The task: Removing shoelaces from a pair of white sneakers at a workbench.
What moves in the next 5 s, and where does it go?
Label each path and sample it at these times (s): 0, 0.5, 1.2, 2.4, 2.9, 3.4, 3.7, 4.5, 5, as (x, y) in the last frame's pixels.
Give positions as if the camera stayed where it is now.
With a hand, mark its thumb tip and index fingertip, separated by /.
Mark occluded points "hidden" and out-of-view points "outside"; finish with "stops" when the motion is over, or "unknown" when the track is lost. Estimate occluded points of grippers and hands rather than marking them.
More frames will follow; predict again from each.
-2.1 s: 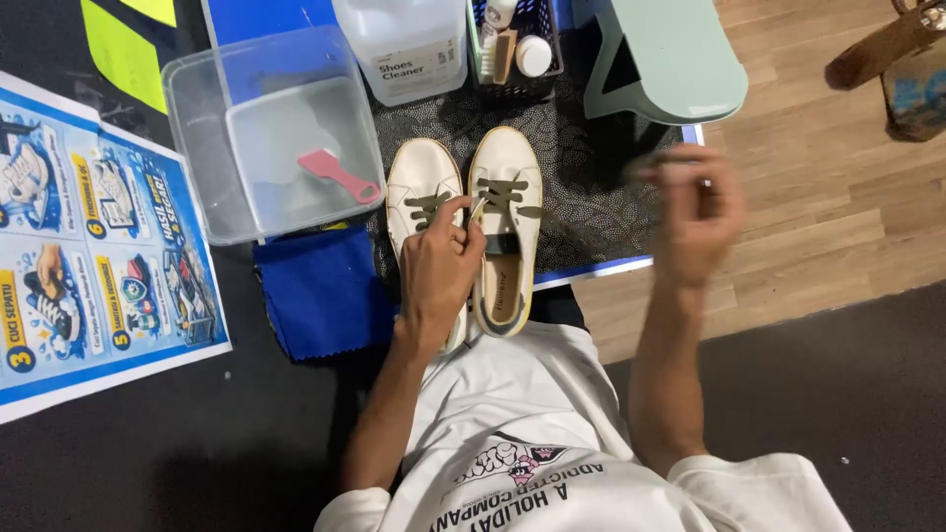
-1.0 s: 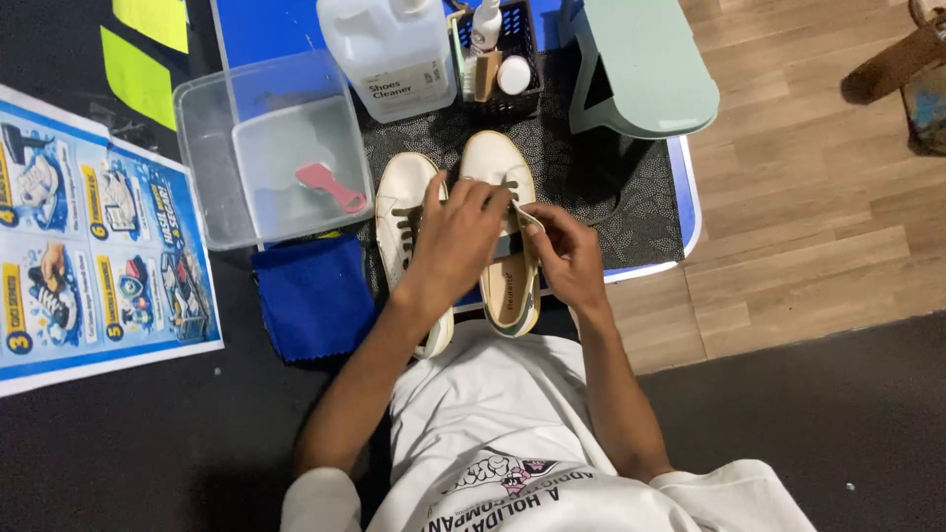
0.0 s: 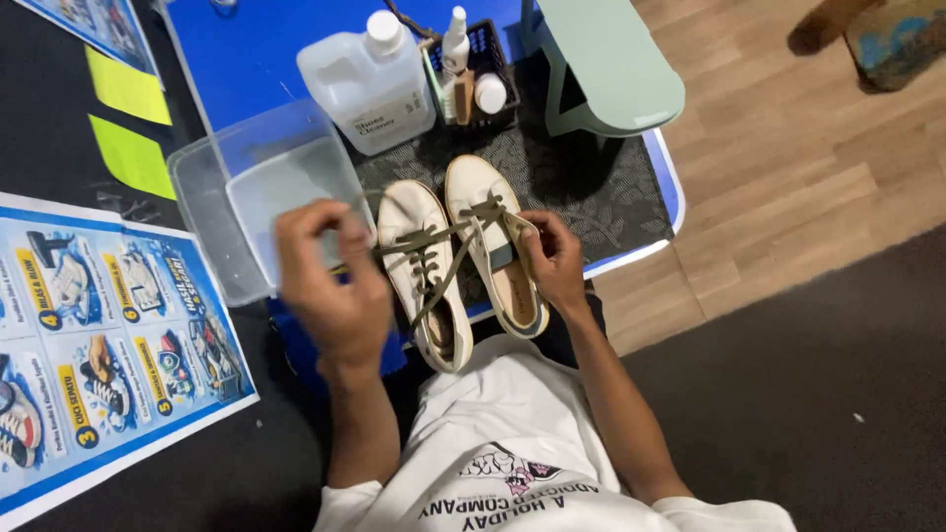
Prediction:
white sneaker: (495, 244) (495, 245) (500, 249) (501, 254) (493, 264) (493, 270) (492, 274) (498, 258) (497, 260)
olive green shoelace: (443, 233) (463, 258) (481, 222) (487, 219) (473, 230) (475, 239) (483, 225) (501, 222) (478, 232)
left hand: (349, 219)/(346, 207) (458, 315)/(464, 314) (485, 257)/(476, 241) (475, 265)/(469, 239) (470, 270)/(468, 245) (473, 257)/(463, 234) (467, 261)/(465, 235) (484, 229)/(477, 212) (449, 225)/(455, 220)
right hand: (527, 231)/(518, 216) (526, 227)/(520, 212) (530, 233)/(524, 216) (533, 184)/(536, 188) (487, 229)/(499, 231) (494, 247)/(486, 206) (485, 242)/(487, 235) (517, 242)/(532, 199) (524, 238)/(512, 221)

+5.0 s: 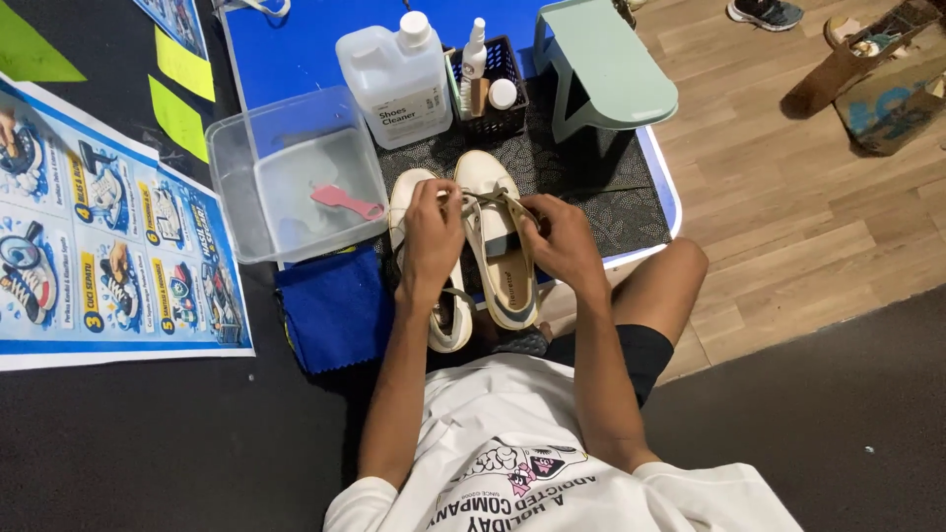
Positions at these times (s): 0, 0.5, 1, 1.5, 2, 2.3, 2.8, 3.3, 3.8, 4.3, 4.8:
olive green shoelace: (480, 199) (481, 191) (498, 196) (495, 191) (455, 202) (479, 194) (477, 186) (487, 192) (505, 196) (630, 190) (517, 197)
left hand: (454, 195)/(460, 194) (450, 177)/(451, 170) (493, 207)/(486, 207) (494, 211)/(483, 195) (381, 190)/(405, 188) (458, 168)/(446, 131) (477, 229)/(484, 227) (511, 262)/(518, 249) (509, 262)/(514, 248) (495, 270)/(504, 248) (474, 228)/(497, 201)
right hand: (523, 217)/(513, 202) (536, 212)/(527, 199) (523, 212)/(514, 200) (521, 214)/(511, 202) (534, 207)/(523, 198) (536, 220)/(524, 212) (515, 198)/(511, 186) (536, 191)/(531, 196) (583, 180)/(577, 180) (913, 210)/(897, 186) (528, 213)/(531, 180)

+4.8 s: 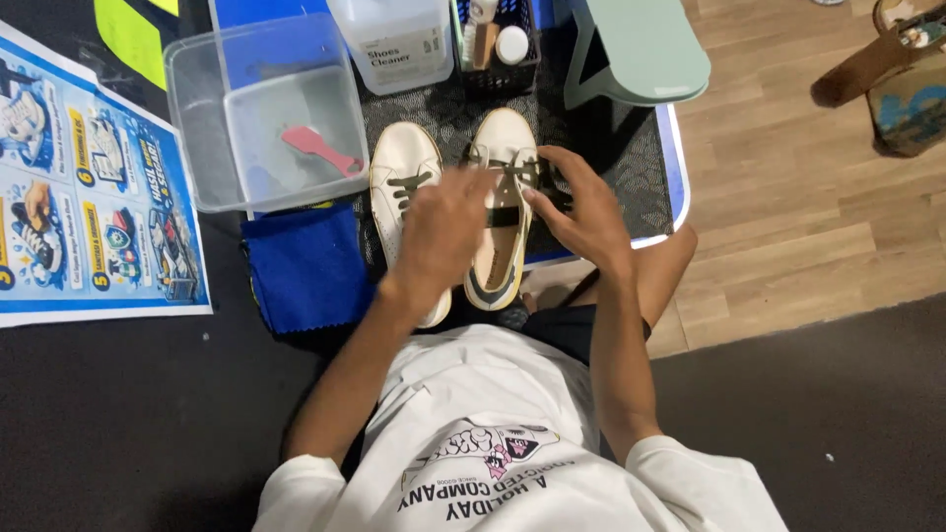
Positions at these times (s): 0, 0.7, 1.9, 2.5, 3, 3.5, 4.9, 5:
white sneaker: (503, 210) (499, 208) (499, 193) (500, 199) (501, 209) (495, 209) (474, 198) (474, 198)
white sneaker: (405, 214) (405, 214) (405, 214) (405, 214) (405, 214) (405, 214) (381, 213) (382, 213)
olive green shoelace: (517, 171) (494, 164) (572, 170) (557, 159) (552, 170) (615, 184) (563, 184) (563, 184)
left hand: (466, 199)/(495, 171) (412, 132)/(360, 69) (494, 229)/(506, 199) (505, 220)/(513, 195) (476, 180)/(483, 152) (467, 180)/(463, 139) (412, 249)/(390, 211) (399, 242)/(387, 211)
right hand: (528, 190)/(537, 151) (550, 168)/(535, 163) (679, 159)/(660, 169) (593, 146)/(603, 143) (541, 163)/(539, 167) (658, 147)/(650, 160) (529, 184)/(556, 138) (482, 215)/(505, 157)

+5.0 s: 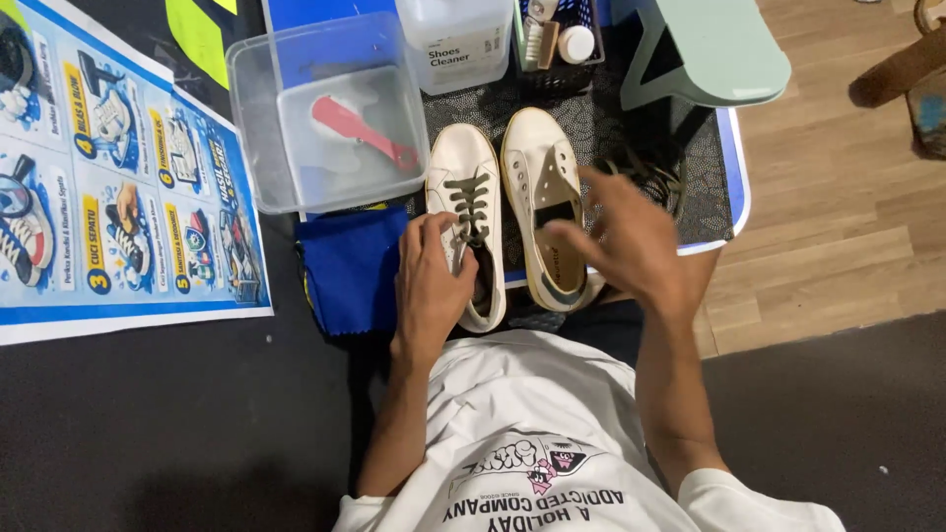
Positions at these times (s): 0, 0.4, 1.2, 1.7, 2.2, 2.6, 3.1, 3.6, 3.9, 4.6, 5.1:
white sneaker: (547, 208) (563, 213) (588, 192) stops
white sneaker: (467, 226) (478, 233) (502, 235) stops
olive green shoelace: (469, 205) (469, 205) (504, 214) (508, 214) (510, 216) (530, 209) (534, 208) (526, 219) stops
left hand: (466, 251)/(455, 221) (459, 245)/(463, 229) (501, 236)/(495, 234) (521, 242)/(519, 222) (519, 235)/(521, 230) (510, 219)/(510, 209) (532, 223)/(523, 215) (524, 240)/(530, 231) (525, 241)/(523, 232) (523, 240)/(525, 239) (529, 242)/(524, 243)
right hand: (553, 226)/(576, 168) (603, 210)/(593, 185) (521, 235)/(514, 225) (534, 226)/(523, 215) (513, 269)/(519, 221) (626, 203)/(628, 180) (584, 238)/(581, 211) (538, 243)/(535, 233) (545, 236)/(540, 232) stops

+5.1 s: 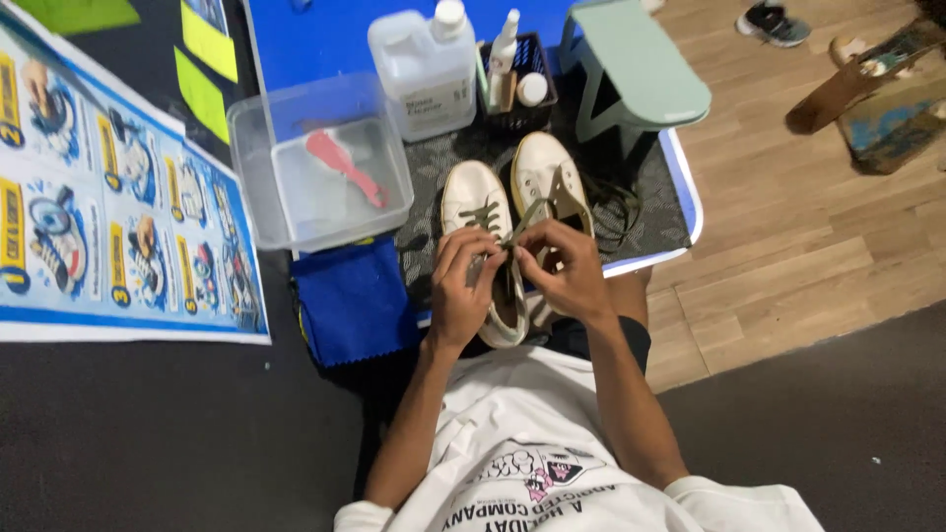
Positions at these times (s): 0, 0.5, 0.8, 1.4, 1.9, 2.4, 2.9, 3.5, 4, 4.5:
left hand: (502, 251)/(498, 252) (509, 256)/(502, 247) (496, 301)/(509, 289) (504, 286)/(505, 293) (511, 257)/(507, 241) (492, 250)/(495, 244) (506, 255)/(497, 253) (508, 260)/(502, 250) (413, 285)/(447, 297) (468, 267)/(468, 262)
right hand: (514, 248)/(517, 245) (517, 248)/(516, 246) (523, 242)/(521, 239) (529, 236)/(526, 232) (522, 240)/(519, 240) (520, 239)/(518, 237) (515, 245)/(513, 242) (518, 247)/(516, 246) (525, 242)/(521, 239) (508, 248)/(495, 241)

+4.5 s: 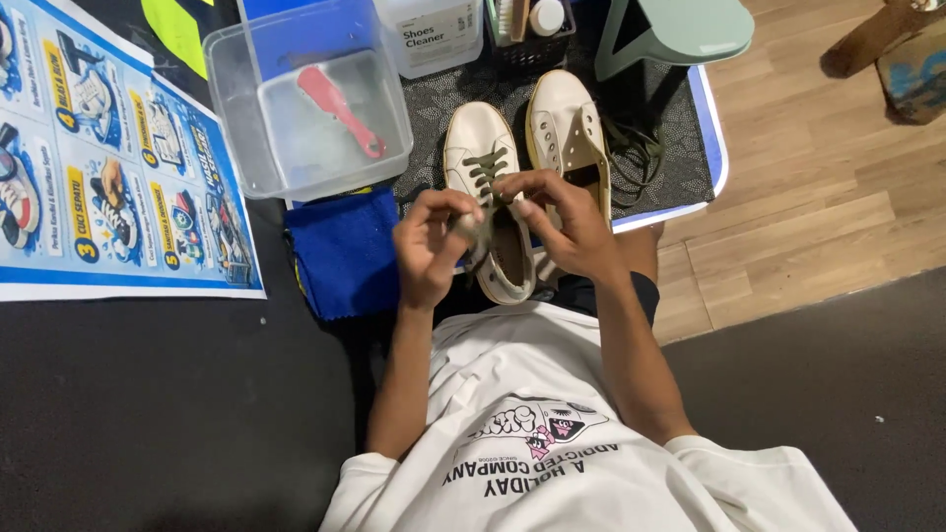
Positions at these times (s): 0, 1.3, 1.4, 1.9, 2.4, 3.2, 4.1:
olive green shoelace: (489, 185) (484, 178) (478, 174) (479, 173) (497, 171) (514, 173) (530, 171)
left hand: (473, 217)/(472, 211) (488, 216)/(474, 189) (478, 212)/(466, 188) (473, 212)/(463, 187) (476, 211)/(467, 186) (477, 213)/(471, 185) (486, 197)/(488, 183)
right hand: (517, 197)/(503, 189) (493, 207)/(490, 184) (489, 203)/(492, 189) (493, 190)/(480, 164) (572, 119)/(566, 110) (611, 113)/(619, 86) (659, 122)/(664, 92)

